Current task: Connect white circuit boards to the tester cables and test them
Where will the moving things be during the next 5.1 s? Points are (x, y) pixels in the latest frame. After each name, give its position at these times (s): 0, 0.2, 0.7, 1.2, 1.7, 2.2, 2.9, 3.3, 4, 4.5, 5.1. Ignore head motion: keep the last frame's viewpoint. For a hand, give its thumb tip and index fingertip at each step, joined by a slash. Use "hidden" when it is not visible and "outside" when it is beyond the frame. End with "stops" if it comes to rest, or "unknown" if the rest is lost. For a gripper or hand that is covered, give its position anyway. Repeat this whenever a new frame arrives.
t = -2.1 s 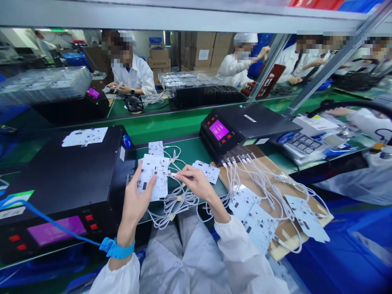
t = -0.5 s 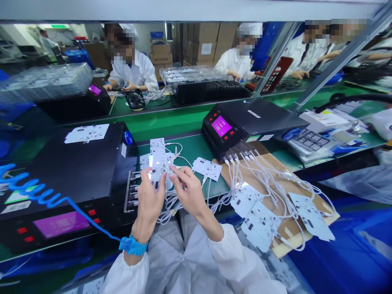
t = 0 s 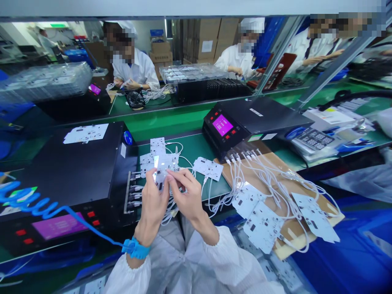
white circuit board: (165, 170) (165, 169) (166, 167) (168, 165) (172, 158) (171, 162) (170, 171) stops
white circuit board: hidden hidden hidden hidden hidden (119, 165) (99, 163) stops
small metal tweezers: (180, 186) (177, 186) (176, 186) (177, 185) (179, 174) (172, 160) hidden hidden hidden hidden hidden
left hand: (168, 177)/(159, 170) (168, 178)/(161, 171) (168, 178)/(162, 169) (167, 176)/(164, 168) (171, 170)/(165, 161) (128, 171)/(108, 159) (109, 166)/(84, 157) (108, 168)/(84, 157) (111, 170)/(84, 156) stops
right hand: (170, 178)/(164, 171) (168, 177)/(162, 173) (168, 176)/(163, 175) (169, 175)/(163, 172) (172, 163)/(167, 164) (166, 158)/(164, 159) (183, 185)/(187, 187) (185, 189)/(189, 189) (185, 193)/(187, 192) (186, 190)/(186, 187) (183, 186)/(181, 183)

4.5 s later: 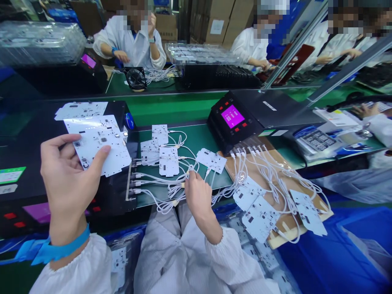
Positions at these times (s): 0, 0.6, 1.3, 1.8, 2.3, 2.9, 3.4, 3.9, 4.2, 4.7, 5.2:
white circuit board: (100, 144) (100, 143) (165, 171) (162, 160) (164, 160) (166, 162) (169, 167) (166, 173) (163, 176) (162, 177) (153, 172)
white tester cable: (186, 181) (184, 180) (187, 178) (185, 178) (186, 182) (191, 175) (193, 173) (192, 179) (189, 181) (184, 184) (181, 185)
small metal tweezers: hidden hidden hidden (189, 178) (194, 187) (200, 182) (203, 181) (202, 183) (200, 183) (199, 180) (209, 180)
left hand: (115, 153)/(80, 137) (115, 153)/(78, 135) (166, 169)/(152, 158) (161, 159)/(146, 151) (163, 158)/(150, 150) (164, 163)/(148, 150) (166, 167)/(150, 150) (165, 173)/(150, 154) (163, 176)/(148, 156) (160, 176)/(146, 159) (152, 174)/(140, 164)
right hand: (189, 181)/(189, 178) (187, 177)/(185, 173) (189, 176)/(185, 176) (187, 180)/(185, 181) (185, 182)/(188, 189) (186, 175)/(182, 171) (192, 170)/(182, 172) (187, 177)/(179, 181) (183, 179)/(176, 184) (186, 176)/(178, 177) (214, 170)/(199, 173)

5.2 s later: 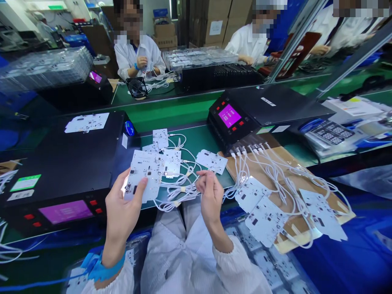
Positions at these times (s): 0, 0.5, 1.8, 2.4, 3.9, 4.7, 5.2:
white circuit board: (144, 175) (155, 174) (157, 169) (151, 175) stops
white tester cable: (175, 186) hidden hidden (161, 208) stops
small metal tweezers: (204, 180) (165, 186) (163, 190) (155, 174) hidden (154, 238) hidden
left hand: (147, 177)/(137, 168) (153, 180)/(149, 173) (153, 183)/(149, 172) (140, 217)/(136, 193) (168, 172)/(175, 168) (161, 165)/(162, 160) (62, 156)/(43, 148)
right hand: (208, 171)/(195, 174) (158, 183)/(153, 179) (154, 179)/(148, 180) (149, 169)/(146, 171) (131, 272)/(140, 249) (144, 234)/(143, 237) (193, 222)/(191, 216)

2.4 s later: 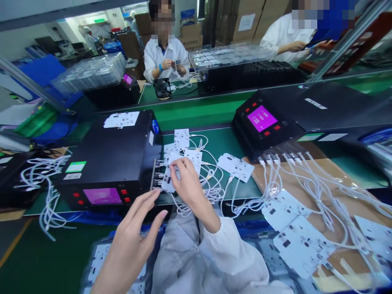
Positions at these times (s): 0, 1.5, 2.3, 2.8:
small metal tweezers: (178, 173) hidden (177, 237) hidden
left hand: (164, 213)/(161, 189) (206, 175)/(207, 171) (192, 166)/(190, 160) (104, 148)/(90, 139)
right hand: (173, 167)/(169, 169) (155, 265)/(162, 244) (168, 231)/(166, 233) (208, 227)/(206, 221)

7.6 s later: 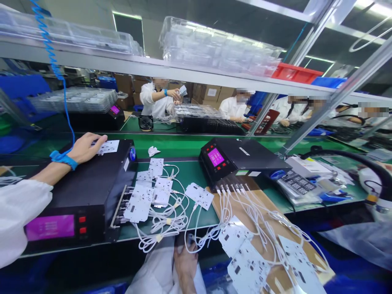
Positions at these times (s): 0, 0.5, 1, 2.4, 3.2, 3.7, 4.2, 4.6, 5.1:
left hand: (106, 139)/(104, 142) (105, 144)/(104, 142) (104, 153)/(109, 144) unknown

